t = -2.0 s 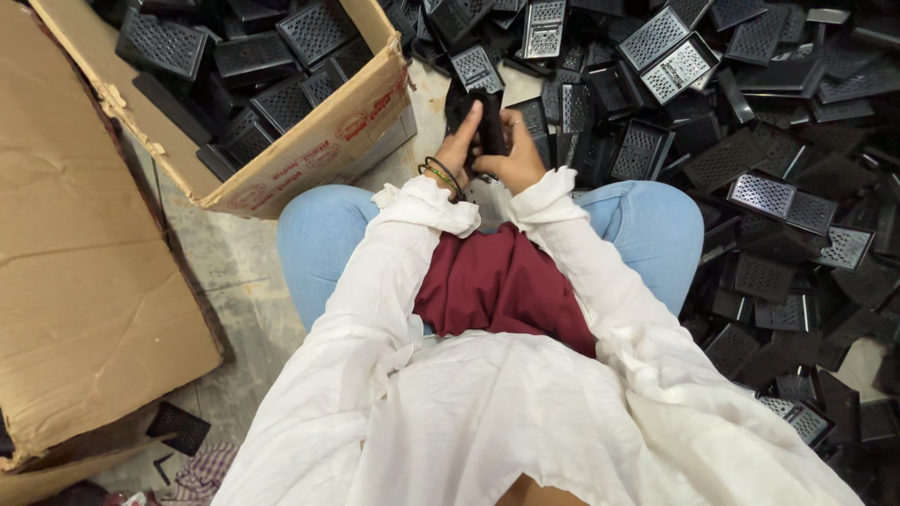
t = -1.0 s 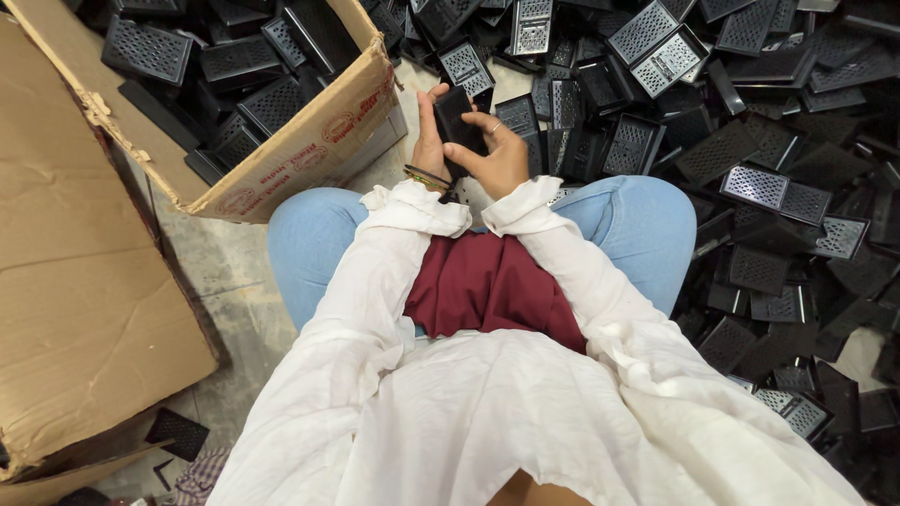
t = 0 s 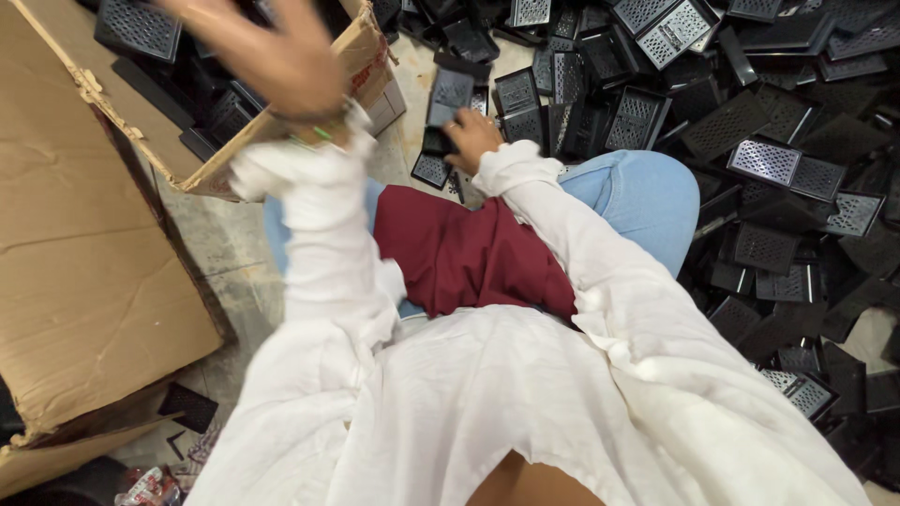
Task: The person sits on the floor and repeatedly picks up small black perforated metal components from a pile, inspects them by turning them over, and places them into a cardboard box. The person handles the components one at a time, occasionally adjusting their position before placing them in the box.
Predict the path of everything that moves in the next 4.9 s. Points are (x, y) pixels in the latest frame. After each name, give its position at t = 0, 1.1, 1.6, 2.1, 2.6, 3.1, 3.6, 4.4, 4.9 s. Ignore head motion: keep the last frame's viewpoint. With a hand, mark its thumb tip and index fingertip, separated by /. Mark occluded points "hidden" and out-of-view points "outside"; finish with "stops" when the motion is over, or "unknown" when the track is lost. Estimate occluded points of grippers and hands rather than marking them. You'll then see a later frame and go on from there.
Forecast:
black perforated case: (450, 101) (468, 73) (433, 105) (434, 117) (437, 112) (444, 113) (434, 102) hidden hidden
right hand: (448, 158)/(443, 119) (490, 65)/(495, 56) (451, 109)/(449, 108) (454, 133)/(467, 95) (437, 137)/(448, 103) (437, 135)/(448, 103) (467, 112)/(458, 100) (527, 123)/(548, 97) (516, 130)/(540, 102)

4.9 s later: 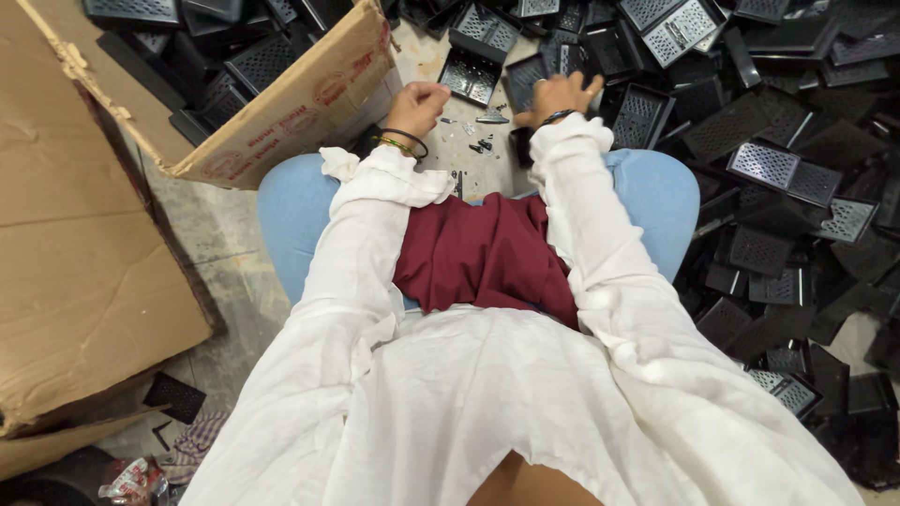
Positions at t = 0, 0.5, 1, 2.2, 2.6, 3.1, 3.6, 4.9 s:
black perforated case: (523, 143) (520, 144) (441, 127) (457, 90) (442, 108) (444, 109) (447, 105) hidden
left hand: (450, 79)/(445, 80) (460, 90)/(454, 94) (449, 68)/(453, 64) (416, 42)/(442, 61) (416, 47)/(446, 57) (440, 67)/(440, 48) (439, 69)/(432, 73) (533, 175)/(560, 163)
right hand: (516, 124)/(542, 96) (520, 154)/(549, 144) (477, 110)/(491, 104) (445, 118)/(466, 83) (438, 128)/(448, 96) (459, 117)/(459, 98) (471, 110)/(469, 95) (625, 279)/(602, 283)

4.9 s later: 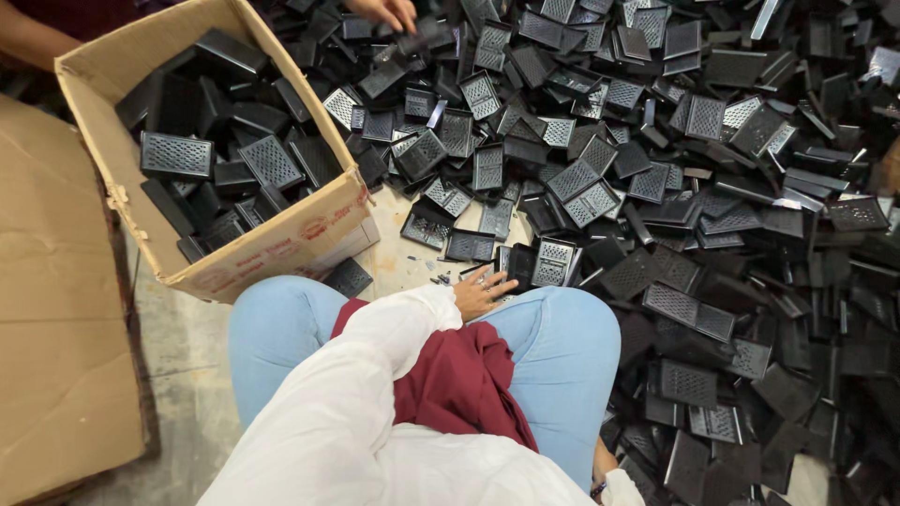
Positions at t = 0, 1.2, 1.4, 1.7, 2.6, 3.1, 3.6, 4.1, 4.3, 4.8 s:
bunch of black perforated cases: hidden (595, 293) (575, 285) (535, 239) hidden hidden hidden hidden hidden hidden
bunch of black perforated cases: hidden hidden hidden hidden hidden hidden (550, 243) (548, 212) (533, 215) hidden
left hand: (491, 309)/(515, 300) (513, 303)/(533, 286) (503, 307)/(528, 286) (498, 263)/(498, 238) (499, 310)/(489, 307) (468, 323)/(469, 312) (541, 276)/(536, 266) (492, 274)/(477, 253) (487, 247)/(466, 223) (419, 217)/(433, 238)
right hand: (586, 416)/(565, 421) (592, 290)/(607, 300) (594, 291)/(611, 298) (560, 222)/(578, 199) (578, 408)/(586, 411) (586, 336)/(577, 342) (579, 228)/(563, 234) (574, 225)/(595, 212) (554, 211)/(576, 196) (441, 248)/(445, 237)

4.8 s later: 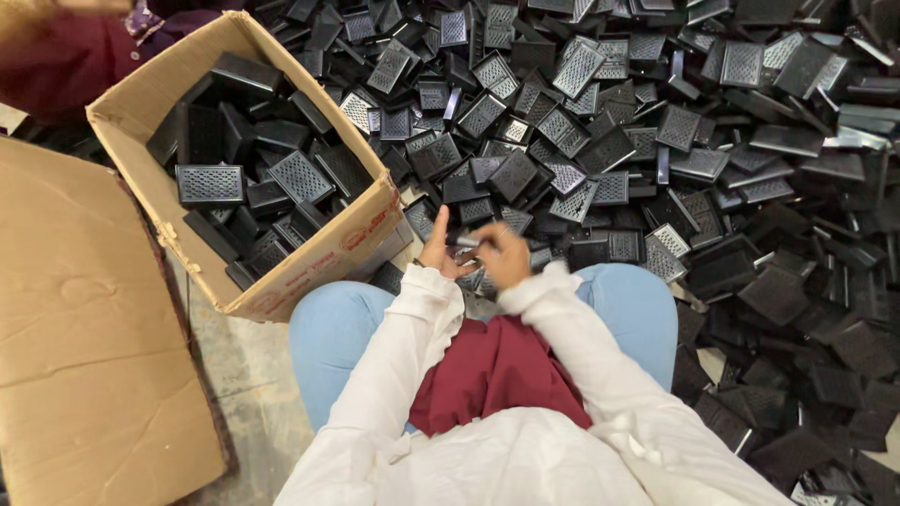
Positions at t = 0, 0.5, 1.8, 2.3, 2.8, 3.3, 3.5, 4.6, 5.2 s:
black perforated case: (465, 253) (472, 262) (451, 223) (464, 233) (466, 244) (456, 245) (458, 250) (452, 243) hidden
left hand: (448, 211)/(463, 230) (466, 229)/(465, 221) (405, 190)/(427, 200) (445, 199)/(457, 199) (473, 213)/(459, 204) (453, 203)/(440, 201) (463, 214)/(441, 205) (476, 286)/(474, 268) (395, 368)/(399, 362)
right hand: (476, 241)/(478, 228) (454, 280)/(471, 243) (480, 240)/(486, 213) (463, 260)/(467, 229) (457, 260)/(463, 231) (453, 269)/(455, 246) (455, 271)/(458, 249) (481, 243)/(477, 229) (490, 241)/(497, 229)

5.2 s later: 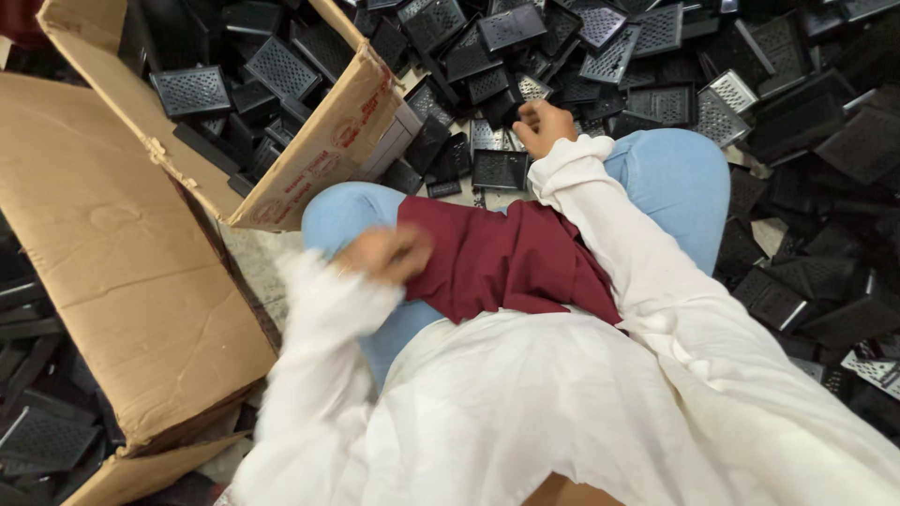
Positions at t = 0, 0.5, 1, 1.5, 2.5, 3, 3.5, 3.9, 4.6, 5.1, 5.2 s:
black perforated case: hidden hidden (459, 129) (451, 95) (470, 137) (452, 122) (479, 80) (488, 97) (500, 127) (299, 95) (242, 86)
black perforated case: (402, 177) (402, 177) (402, 177) (402, 177) (402, 177) (402, 177) (402, 177) (402, 177) (402, 177) (426, 137) (432, 129)
left hand: (416, 266)/(420, 260) (432, 182)/(428, 173) (453, 97)/(421, 101) (461, 100)/(457, 84) (431, 94)/(469, 95) (439, 94)/(444, 73) (484, 121)/(481, 112) (481, 115)/(472, 94) (496, 140)/(490, 117) (229, 65)/(162, 51) (278, 85)/(231, 68)
right hand: (510, 121)/(517, 106) (449, 178)/(414, 147) (468, 139)/(461, 110) (464, 136)/(469, 92) (465, 156)/(471, 124) (482, 132)/(476, 119) (515, 100)/(517, 91) (507, 104)/(515, 74) (511, 111)/(503, 92) (402, 202)/(380, 192) (388, 214)/(362, 200)

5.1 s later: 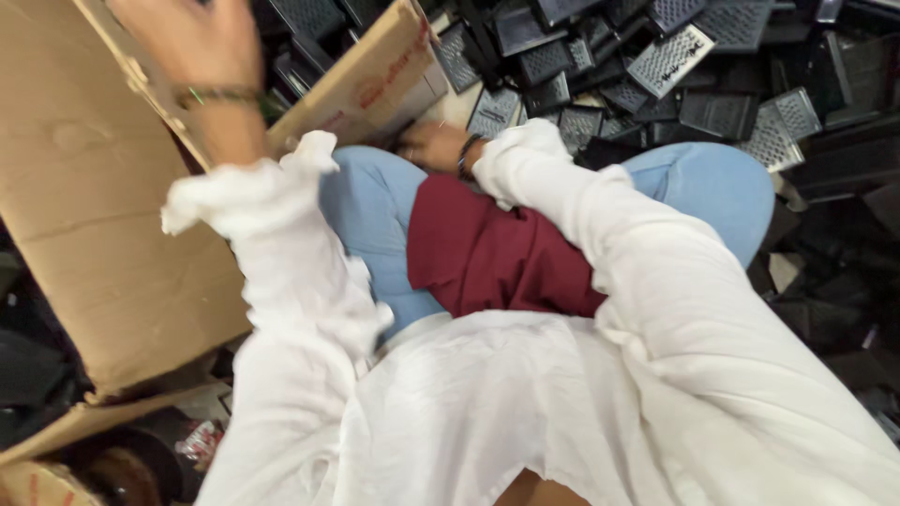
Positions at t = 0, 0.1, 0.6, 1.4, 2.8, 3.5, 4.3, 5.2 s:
black perforated case: (316, 35) (248, 14) hidden hidden hidden hidden hidden hidden
black perforated case: (449, 103) (457, 95) (502, 49) outside hidden hidden hidden hidden
black perforated case: hidden hidden hidden hidden (665, 65) (521, 108) (514, 99) (542, 44)
left hand: outside (292, 18)/outside (468, 78)/(464, 68) outside (504, 64)/(508, 62) (507, 58)/(522, 72) (503, 50)/(520, 50) (541, 96)/(538, 82)
right hand: (411, 164)/(390, 149) (395, 174)/(368, 155) (502, 74)/(510, 39) (560, 88)/(575, 54) (668, 43)/(714, 26) (513, 126)/(528, 93) (503, 124)/(518, 91) (580, 65)/(582, 52)

